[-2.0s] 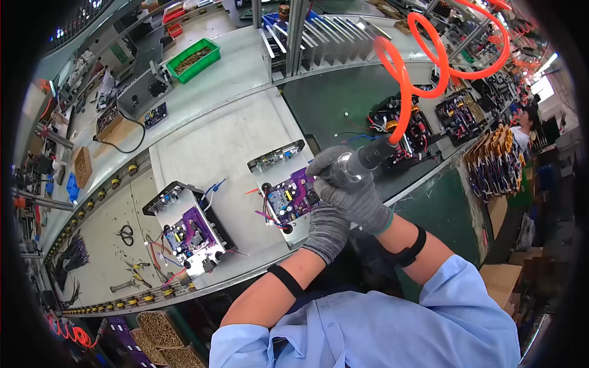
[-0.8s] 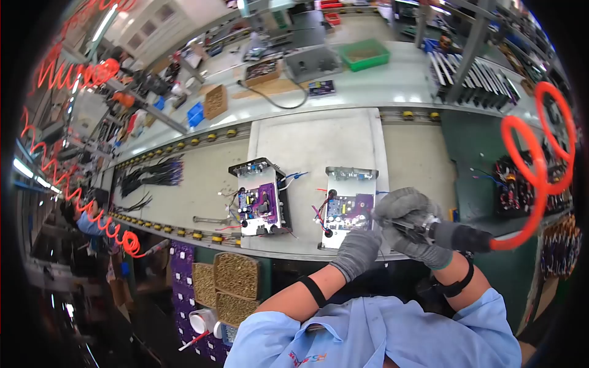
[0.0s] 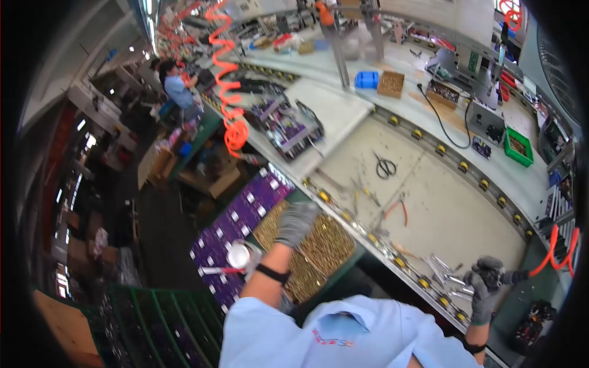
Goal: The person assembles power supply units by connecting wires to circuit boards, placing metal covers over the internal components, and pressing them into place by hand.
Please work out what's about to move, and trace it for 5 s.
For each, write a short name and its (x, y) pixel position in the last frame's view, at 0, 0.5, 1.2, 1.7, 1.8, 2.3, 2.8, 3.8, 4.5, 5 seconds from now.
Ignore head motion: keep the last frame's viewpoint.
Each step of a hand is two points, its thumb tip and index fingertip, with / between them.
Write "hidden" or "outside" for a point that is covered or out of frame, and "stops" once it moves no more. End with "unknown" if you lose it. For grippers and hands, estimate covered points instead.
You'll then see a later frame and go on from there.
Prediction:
pneumatic screwdriver with orange hose: (502, 278) (502, 298) (504, 350) outside hidden hidden outside hidden (480, 363) (481, 354)
green pallet board: (525, 308) (525, 308) (525, 308) (525, 308) (525, 308) (525, 308) (525, 308) hidden (485, 269) (481, 257)
left hand: (315, 210)/(309, 207) (291, 258)/(281, 251) unknown
right hand: (474, 276)/(487, 261) (476, 296)/(487, 279) (482, 342)/(493, 336) outside outside outside outside unknown

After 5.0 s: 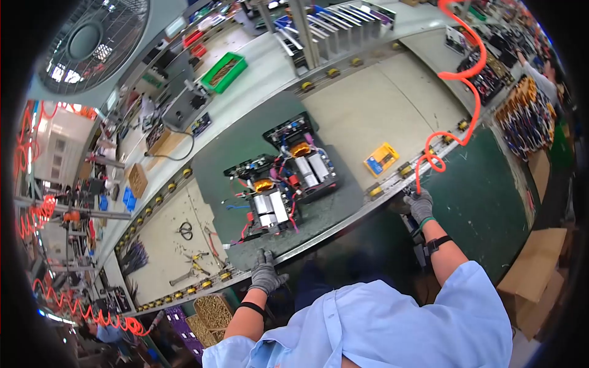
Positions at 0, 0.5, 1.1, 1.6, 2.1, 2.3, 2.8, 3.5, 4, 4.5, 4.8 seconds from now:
green pallet board: (276, 179) (251, 181) (269, 178) stops
black power supply with copper coil: (264, 200) (264, 200) (259, 197) (259, 197) (229, 205) (222, 207) (236, 203) stops
left hand: (287, 277)/(267, 252) (244, 251)/(234, 228) (234, 209)/(242, 214) (249, 180)/(250, 181) (215, 203)/(214, 204) (212, 209)/(209, 213) (190, 243)/(197, 247) (211, 255)/(216, 253) (280, 240)/(294, 241) (279, 160)/(273, 165) (286, 160)/(281, 164)
right hand: (406, 200)/(412, 189) (395, 226)/(400, 219) (259, 240)/(261, 224) (259, 241)/(264, 230) (232, 245)/(232, 234) (217, 246)/(224, 234) (237, 225)/(239, 219) (271, 223)/(274, 217) (290, 229)/(287, 223) (305, 180)/(303, 172) (317, 177)/(322, 175)

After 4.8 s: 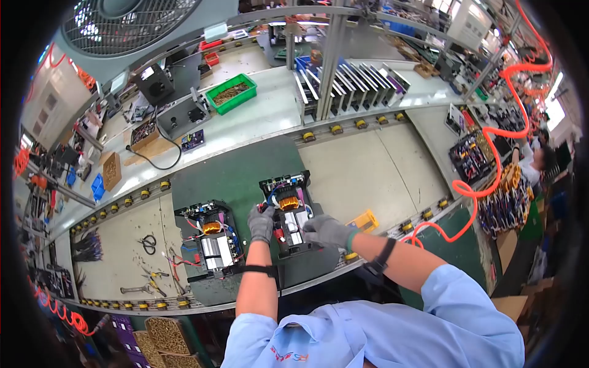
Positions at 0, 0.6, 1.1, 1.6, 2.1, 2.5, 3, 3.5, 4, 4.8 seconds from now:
metal cover plate with purple board: hidden hidden hidden hidden hidden hidden (301, 82) (297, 86) (253, 105) (237, 163)
metal cover plate with black capacitors: hidden hidden hidden hidden hidden hidden (309, 78) (303, 78) (252, 90) (230, 146)
left hand: (273, 208)/(266, 210) (257, 215)/(253, 213) (259, 213)/(262, 217) (262, 255)/(269, 264) (201, 292)/(190, 283) (230, 282)/(215, 274) (231, 272)/(222, 253) (222, 269)/(217, 255) (224, 275)/(215, 269) (224, 272)/(212, 267)
right hand: (308, 239)/(311, 236) (315, 234)/(318, 235) (342, 243)/(341, 245) (336, 260)/(335, 261) (325, 273)/(333, 263) (263, 250)/(266, 238) (298, 104)/(304, 97) (297, 92)/(305, 90) (264, 112)/(263, 103) (249, 159)/(244, 150)

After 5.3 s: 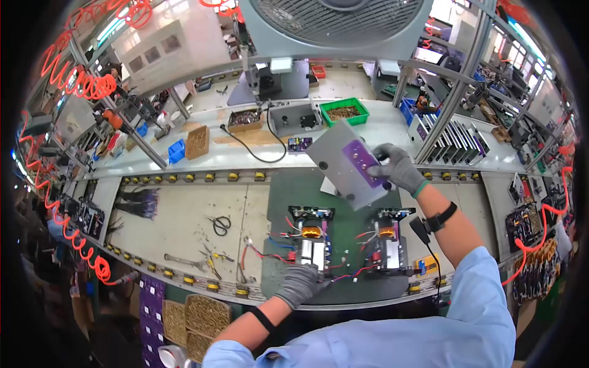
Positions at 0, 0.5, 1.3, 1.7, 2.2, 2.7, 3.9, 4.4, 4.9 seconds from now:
metal cover plate with purple board: (349, 166) (292, 221) (238, 252) (265, 228) (299, 228) (306, 238) (316, 231) (305, 235) (320, 238)
left hand: (330, 284)/(313, 275) (263, 221)/(272, 221) (223, 253)/(229, 244) (253, 230)/(258, 221) (286, 228)/(289, 218) (295, 241)/(295, 230) (307, 232)/(308, 223) (291, 239)/(297, 232) (301, 251)/(304, 243)
right hand: (371, 176)/(373, 161) (310, 240)/(315, 228) (299, 289)/(296, 284) (344, 267)/(352, 265) (328, 264)/(326, 260) (331, 267)/(326, 259) (341, 261)/(330, 259) (324, 274)/(321, 263) (336, 267)/(348, 264)

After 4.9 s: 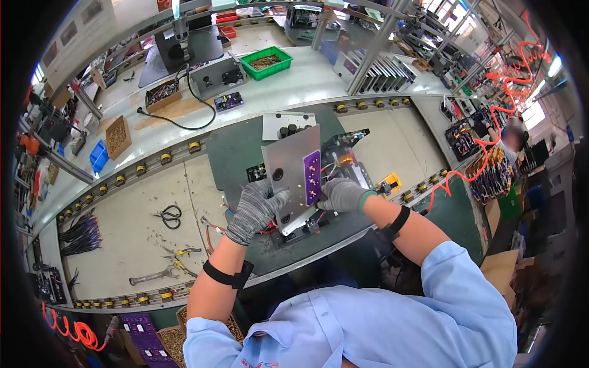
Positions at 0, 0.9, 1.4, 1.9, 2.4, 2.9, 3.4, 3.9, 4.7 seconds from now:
metal cover plate with purple board: (294, 178) (287, 196) (287, 200) (286, 207) (286, 206) (286, 205) (281, 203) stops
left hand: (285, 196)/(283, 188) (264, 205)/(263, 199) (274, 166)/(272, 158) (280, 161)/(273, 160) (271, 162)/(259, 146) (280, 252)/(276, 237) (264, 248)/(261, 243) (252, 232)/(256, 231) (260, 220)/(259, 210)
right hand: (321, 205)/(330, 198) (300, 161)/(294, 161) (296, 154)/(292, 164) (279, 179)/(283, 177) (290, 183)/(291, 182) (315, 216)/(317, 218) (304, 224)/(304, 212) (254, 233)/(253, 223) (244, 234)/(244, 226)

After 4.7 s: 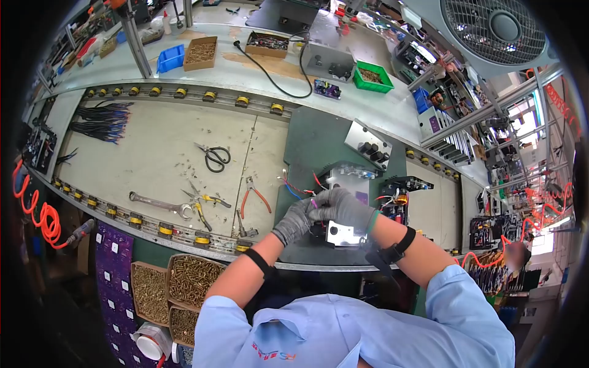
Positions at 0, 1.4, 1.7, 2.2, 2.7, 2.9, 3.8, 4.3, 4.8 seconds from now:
left hand: (322, 213)/(324, 202) (324, 224)/(325, 226) (335, 237)/(334, 233) (334, 233)/(333, 238) (329, 222)/(329, 221) (322, 224)/(319, 223) (325, 232)/(327, 233) (330, 225)/(328, 232) (357, 230)/(351, 218)
right hand: (314, 219)/(314, 211) (309, 231)/(311, 220) (330, 226)/(331, 220) (332, 231)/(338, 226) (335, 212)/(338, 225) (334, 220)/(339, 226) (342, 244)/(344, 227) (333, 234)/(340, 233) (360, 224)/(365, 224)

